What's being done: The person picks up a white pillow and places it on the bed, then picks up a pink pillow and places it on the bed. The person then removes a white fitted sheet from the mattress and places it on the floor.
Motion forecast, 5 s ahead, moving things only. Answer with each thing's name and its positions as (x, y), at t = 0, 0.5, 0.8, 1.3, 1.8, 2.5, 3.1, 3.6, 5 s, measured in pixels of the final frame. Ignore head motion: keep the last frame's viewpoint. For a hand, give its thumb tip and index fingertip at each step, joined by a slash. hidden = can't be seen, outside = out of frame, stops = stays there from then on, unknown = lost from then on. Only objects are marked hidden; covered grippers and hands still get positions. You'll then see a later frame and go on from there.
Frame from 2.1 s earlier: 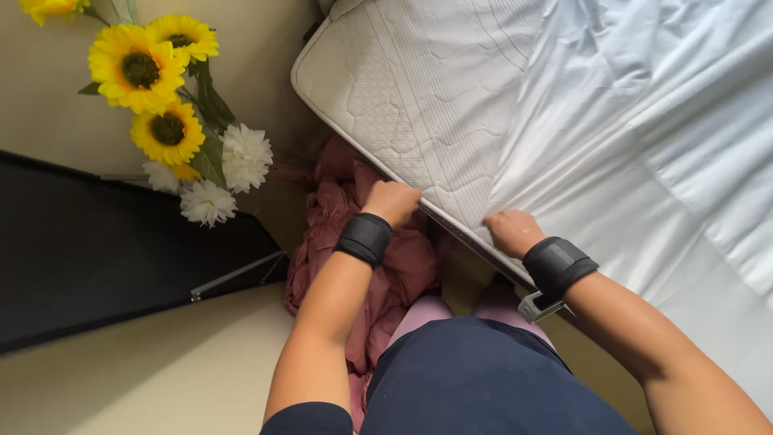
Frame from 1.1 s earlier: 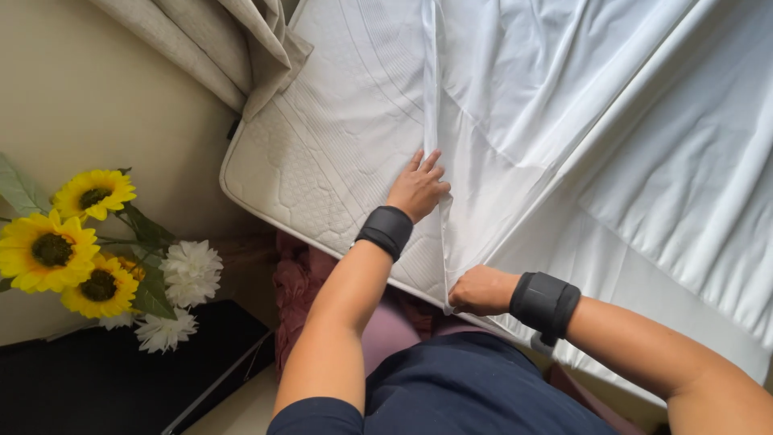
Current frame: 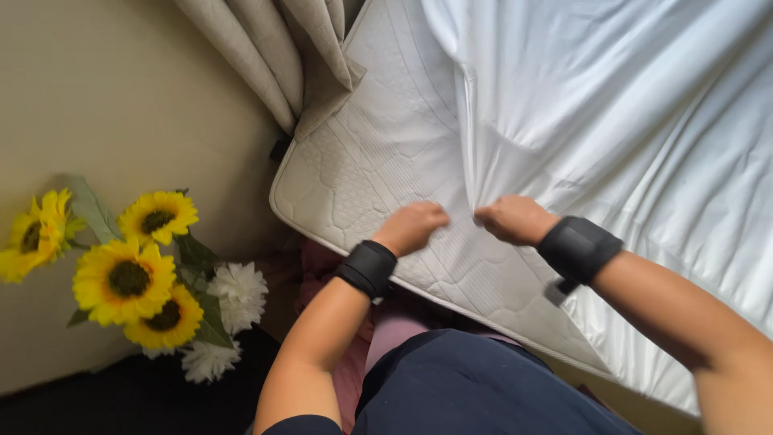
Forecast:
white fitted sheet: (610, 145) (585, 157) (566, 137) (554, 137) (523, 146) (519, 148) (594, 124) (648, 113) (554, 143)
left hand: (431, 227)/(445, 227) (442, 109)/(459, 87) (438, 57)/(450, 49) (383, 54)/(389, 48) (303, 151)/(309, 154) (365, 212)/(365, 218) (480, 84)/(484, 58) (500, 17)/(486, 15) (336, 121)/(344, 107)
right hand: (482, 226)/(484, 227) (470, 292)/(465, 285) (485, 291)/(470, 268) (464, 275)/(450, 265) (454, 264)/(444, 258) (461, 261)/(469, 246) (521, 225)/(517, 212) (623, 276)/(619, 258) (476, 276)/(476, 276)

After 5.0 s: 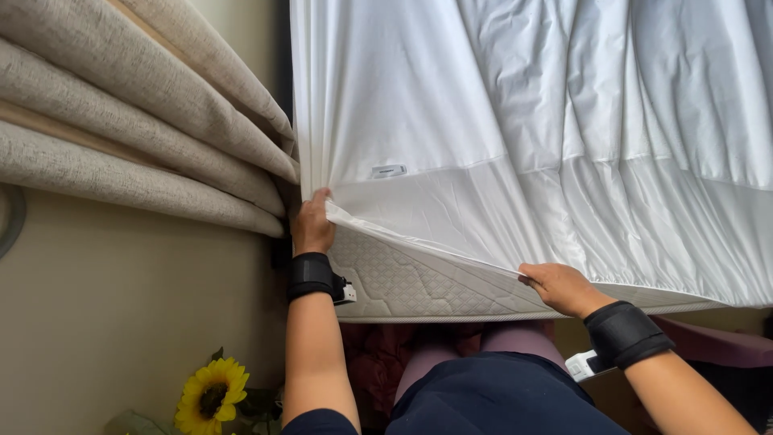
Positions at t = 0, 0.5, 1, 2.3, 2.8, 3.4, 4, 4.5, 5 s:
white fitted sheet: (531, 133) (521, 137) (512, 136) (540, 151) (534, 155) (550, 134) (577, 103) (558, 97) (711, 70)
left hand: (324, 206)/(325, 189) (336, 230)/(341, 218) (335, 248)/(351, 228) (333, 247)/(333, 249) (303, 263)/(303, 268) (435, 245)/(464, 202) (532, 224)/(523, 222) (620, 229)/(644, 194) (764, 218)/outside
right hand: (524, 280)/(522, 279) (517, 276)/(518, 273) (505, 208)/(514, 193) (582, 318)/(559, 308) (575, 339)/(545, 323) (482, 274)/(472, 266) (694, 285)/(710, 265) outside outside

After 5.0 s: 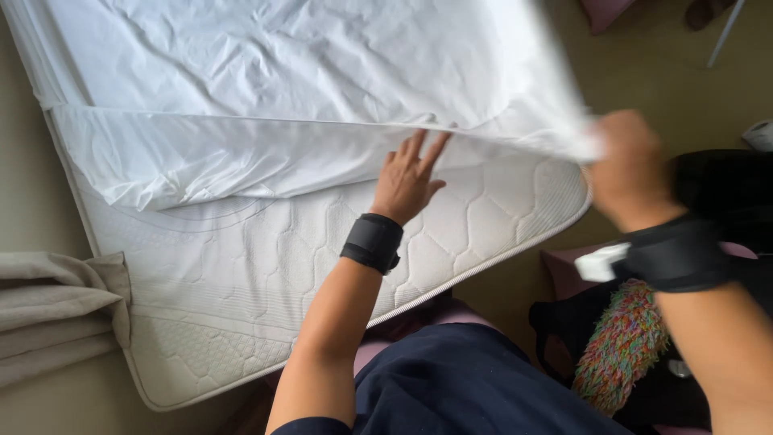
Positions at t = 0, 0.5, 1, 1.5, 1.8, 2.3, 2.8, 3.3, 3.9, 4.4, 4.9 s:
white fitted sheet: (302, 85) (287, 100) (284, 101) (246, 112) (245, 146) (213, 167) (67, 194) (138, 146) (229, 97) (227, 98) (328, 84)
left hand: (441, 188)/(440, 145) (180, 263)/(105, 264) (211, 280)/(167, 274) (395, 265)/(406, 223) (364, 337)/(374, 339) (194, 364)/(197, 363) (210, 303)/(160, 249) (217, 292)/(218, 293) (328, 228)/(313, 215) (386, 164)/(370, 135) (459, 185)/(472, 180)
right hand: (605, 153)/(597, 144) (402, 209)/(373, 203) (474, 173)/(472, 172) (417, 271)/(419, 261) (425, 251)/(422, 232) (394, 159)/(392, 156) (198, 285)/(198, 285) (285, 240)/(278, 233) (497, 201)/(482, 179) (472, 162)/(457, 141) (474, 106)/(448, 82)

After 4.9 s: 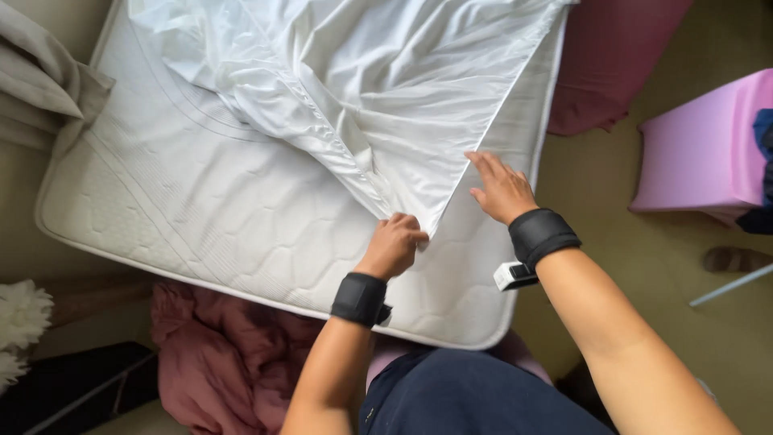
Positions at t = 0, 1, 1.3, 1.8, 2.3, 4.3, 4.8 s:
white fitted sheet: (368, 79) (477, 29) outside outside outside outside outside
left hand: (409, 240)/(422, 244) (533, 192)/(549, 129) (660, 132)/(681, 122) (533, 65)/(541, 49) outside unknown
right hand: (472, 189)/(467, 154) (570, 176)/(574, 173) (670, 112)/(665, 108) (628, 9)/(625, 14) outside outside outside

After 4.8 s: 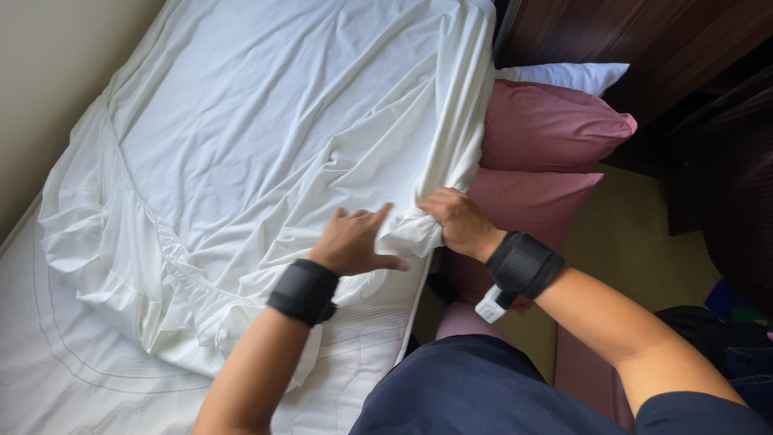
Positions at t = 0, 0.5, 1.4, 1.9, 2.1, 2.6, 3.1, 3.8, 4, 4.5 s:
white fitted sheet: (272, 163) (285, 124) (299, 136) (296, 138) (290, 147) (293, 174) (292, 174) (306, 148) (316, 123) (322, 140)
left hand: (397, 265)/(383, 207) (379, 190)/(389, 192) (350, 261)/(366, 245) (291, 260)/(303, 243) (263, 271)/(273, 250) (297, 295)/(293, 278) (222, 329)/(173, 361) (308, 248)/(296, 223) (370, 204)/(389, 171) (275, 386)/(270, 372)
right hand: (432, 214)/(418, 205) (478, 98)/(467, 86) (453, 142)/(449, 115) (484, 145)/(480, 147) (483, 163)/(478, 165) (517, 195)/(498, 185) (498, 185)/(485, 175) (499, 170)/(486, 166) (490, 153)/(479, 153) (478, 143)/(483, 141)

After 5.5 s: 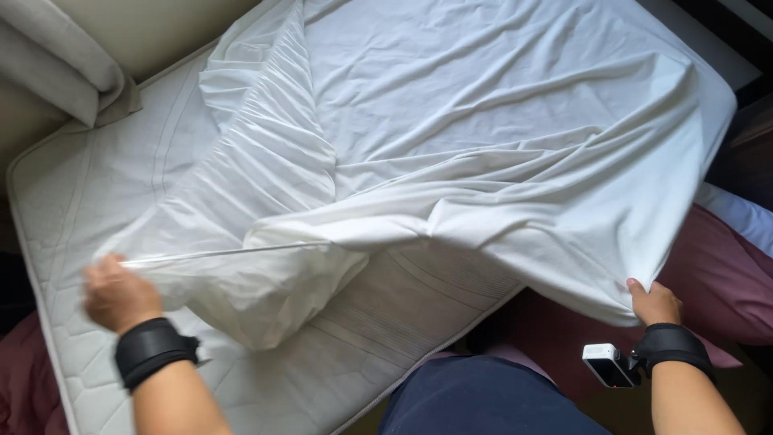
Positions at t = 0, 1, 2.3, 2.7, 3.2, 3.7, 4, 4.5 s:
white fitted sheet: (429, 157) (423, 143) (470, 86) (480, 87) (450, 115) (473, 116) (480, 118) (472, 114)
white quilted mattress: (338, 199) (338, 199) (338, 199) (338, 199) (442, 121) (464, 123) stops
left hand: (140, 271)/(147, 266) (463, 220)/(465, 204) (552, 203)/(548, 197) (577, 240)/(549, 225) (540, 251)/(533, 252) (538, 253)/(531, 253) (538, 255)/(528, 250) (554, 261)/(542, 255)
right hand: (629, 279)/(641, 288) (650, 235)/(648, 239) (662, 189)/(654, 197) (648, 156)/(644, 188) (625, 172)/(633, 198) (634, 175)/(636, 197) (637, 178)/(636, 201) (658, 171)/(652, 190)

